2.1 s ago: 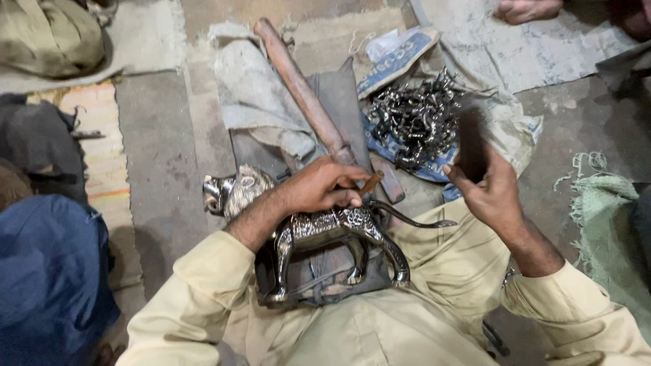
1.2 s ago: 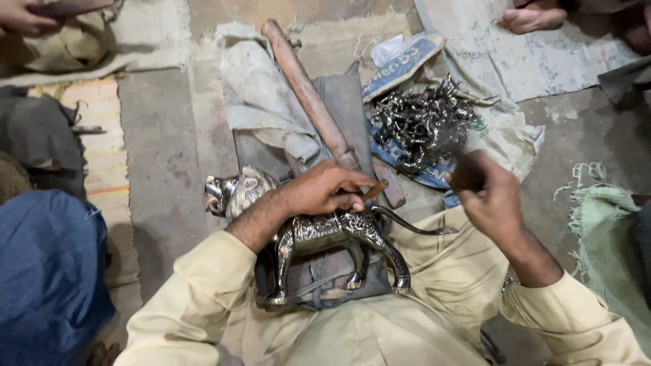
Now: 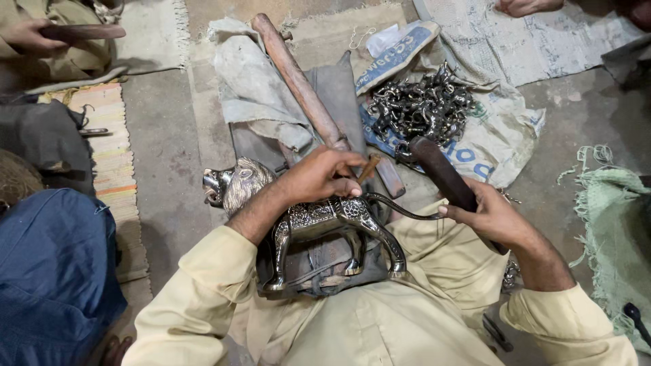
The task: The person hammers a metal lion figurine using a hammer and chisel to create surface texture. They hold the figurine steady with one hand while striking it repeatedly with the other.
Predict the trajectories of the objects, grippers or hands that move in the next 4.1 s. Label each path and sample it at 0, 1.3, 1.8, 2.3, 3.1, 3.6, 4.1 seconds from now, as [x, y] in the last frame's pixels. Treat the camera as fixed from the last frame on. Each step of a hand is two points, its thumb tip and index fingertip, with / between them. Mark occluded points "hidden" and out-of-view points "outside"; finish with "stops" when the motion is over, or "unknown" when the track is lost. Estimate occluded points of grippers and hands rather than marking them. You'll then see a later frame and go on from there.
dark wooden mallet bar: [456, 189] [451, 171] [448, 175] [457, 165] [455, 176] [450, 190] [457, 177]
small rusty chisel: [366, 171] [368, 176] [371, 179] [371, 180] [372, 178] [374, 178] [378, 181]
left hand: [362, 194]/[367, 168] [359, 195]/[370, 175] [363, 198]/[371, 172] [365, 200]/[373, 172] [363, 196]/[377, 167] [369, 197]/[376, 170] [368, 199]/[381, 172]
right hand: [443, 214]/[441, 189] [454, 181]/[449, 153] [441, 190]/[445, 167] [446, 180]/[455, 163] [454, 185]/[454, 165] [438, 208]/[445, 189] [452, 193]/[457, 176]

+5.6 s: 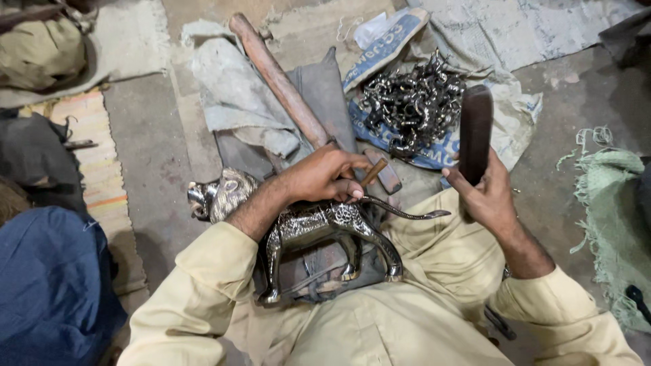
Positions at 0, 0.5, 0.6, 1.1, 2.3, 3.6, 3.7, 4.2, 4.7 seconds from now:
dark wooden mallet bar: [473, 155] [449, 187] [448, 186] [453, 173] [461, 166] [449, 160] [450, 168] [450, 167] [427, 178]
small rusty chisel: [371, 175] [359, 183] [358, 184] [363, 185] [365, 189] [355, 184] [354, 183] [342, 181] [323, 202]
left hand: [361, 195]/[371, 171] [354, 200]/[359, 172] [352, 200]/[359, 176] [353, 200]/[366, 174] [355, 207]/[364, 178] [351, 201]/[353, 175] [350, 200]/[352, 179] [348, 197]/[345, 170] [338, 210]/[324, 193]
right hand: [448, 172]/[461, 152] [436, 200]/[443, 180] [436, 198]/[444, 182] [440, 187]/[451, 165] [448, 181]/[456, 162] [451, 177]/[442, 146] [454, 174]/[442, 151] [450, 182]/[438, 149] [413, 200]/[418, 172]

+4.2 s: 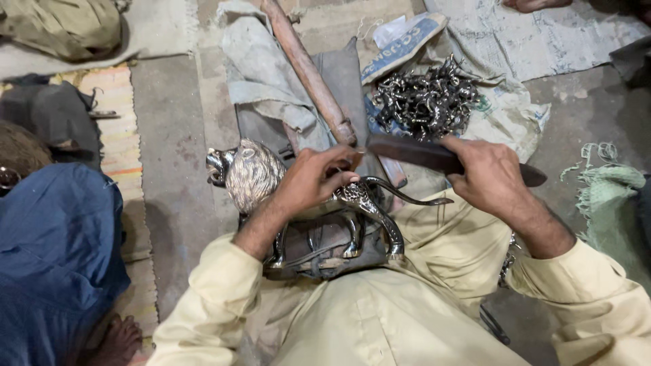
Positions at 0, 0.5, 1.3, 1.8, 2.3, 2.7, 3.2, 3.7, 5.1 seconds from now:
metal lion figurine: [309, 198] [300, 199] [298, 195] [295, 194] [293, 190] [292, 189] [292, 189] [290, 186] [288, 182]
dark wooden mallet bar: [455, 161] [432, 170] [435, 119] [420, 115] [423, 105] [426, 111] [425, 111] [423, 98] [464, 106]
small rusty chisel: [352, 163] [332, 183] [331, 179] [333, 180] [334, 174] [337, 179] stops
left hand: [357, 178]/[356, 153] [345, 192]/[333, 174] [340, 186]/[329, 169] [343, 186]/[332, 168] [340, 185]/[330, 167] [340, 188]/[335, 171] [347, 184]/[336, 169] [347, 183]/[336, 168] [354, 185]/[343, 178]
right hand: [453, 175]/[444, 143] [417, 189]/[423, 165] [423, 125]/[406, 115] [419, 130]/[399, 100] [422, 119]/[412, 99] [428, 125]/[412, 100] [414, 122]/[406, 105] [415, 111]/[416, 89] [436, 109]/[430, 107]

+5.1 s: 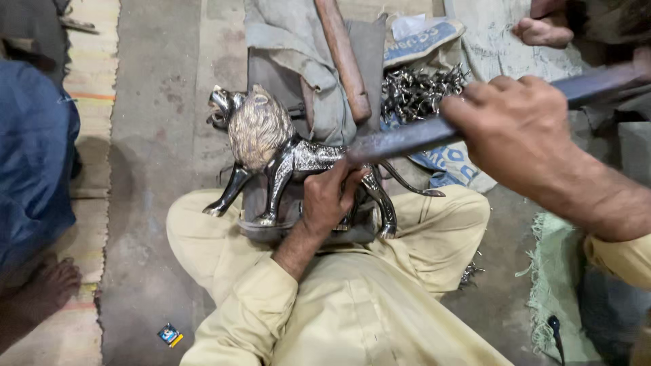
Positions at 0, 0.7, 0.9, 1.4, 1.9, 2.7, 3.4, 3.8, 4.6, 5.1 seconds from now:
metal lion figurine: [299, 159] [300, 164] [302, 165] [301, 163] [300, 164] [302, 165] [306, 169] [307, 173] [303, 165] [297, 164]
dark wooden mallet bar: [493, 116] [476, 112] [502, 110] [485, 118] [477, 123] [486, 114] [472, 182] [449, 202] [427, 235] [412, 243]
small rusty chisel: [354, 165] [352, 165] [340, 167] [351, 172] [355, 169] [357, 168] [285, 188] [277, 189] [212, 158] [210, 146]
left hand: [365, 174]/[356, 165] [360, 174]/[352, 159] [349, 168]/[343, 158] [364, 174]/[356, 163] [364, 174]/[355, 164] [364, 171]/[354, 165] [301, 192]/[291, 179] [298, 195]/[287, 185] [239, 154]/[217, 148] [240, 152]/[221, 137]
right hand: [466, 114]/[461, 111] [460, 122]/[454, 98] [468, 118]/[457, 113] [457, 120]/[449, 117] [457, 127]/[450, 107] [462, 122]/[455, 109] [450, 191]/[454, 177] [427, 202]/[434, 204] [404, 242]/[407, 240] [390, 251]/[396, 252]

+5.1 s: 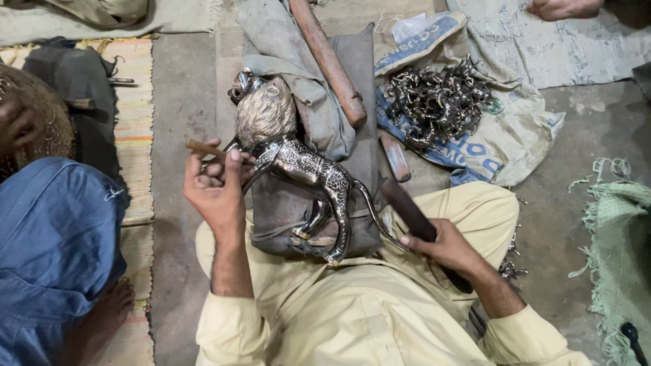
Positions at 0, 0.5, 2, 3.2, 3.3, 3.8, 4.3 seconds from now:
dark wooden mallet bar: [427, 234] [434, 224] [421, 153] [431, 133] [449, 148] [444, 153] [439, 151]
small rusty chisel: [207, 150] [301, 167] [342, 166] [337, 164] [337, 162] [349, 170] [350, 167]
left hand: [234, 153]/[218, 142] [319, 179]/[314, 156] [344, 181]/[344, 156] [339, 180]/[338, 153] [340, 176]/[340, 151] [346, 185]/[351, 163] [346, 185]/[351, 161]
right hand: [402, 243]/[412, 244] [418, 220]/[414, 214] [408, 168]/[416, 148] [436, 148]/[434, 126] [444, 156]/[433, 135] [429, 158]/[442, 148] [445, 162]/[433, 136]

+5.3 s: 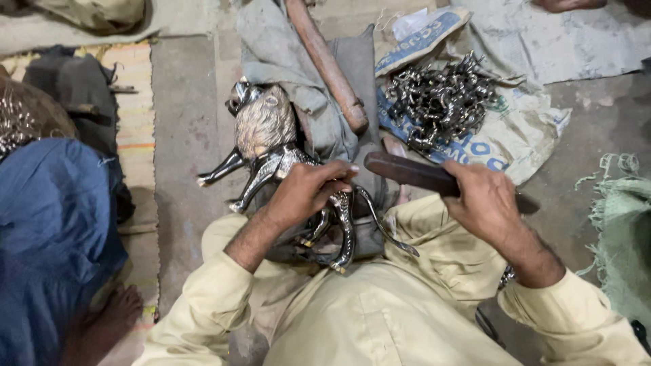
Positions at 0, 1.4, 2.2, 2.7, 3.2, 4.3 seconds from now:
dark wooden mallet bar: [448, 182] [467, 213] [437, 220] [436, 226] [439, 221] [444, 228]
small rusty chisel: [349, 175] [369, 187] [364, 185] [365, 194] [367, 194] [367, 201]
left hand: [349, 186]/[356, 165] [342, 194]/[367, 180] [353, 197]/[366, 183] [333, 194]/[370, 184] [339, 198]/[371, 186] [333, 206]/[371, 198]
right hand: [450, 193]/[446, 168] [442, 220]/[459, 202] [430, 235]/[438, 207] [436, 238]/[443, 209] [437, 231]/[444, 209] [448, 239]/[446, 215]

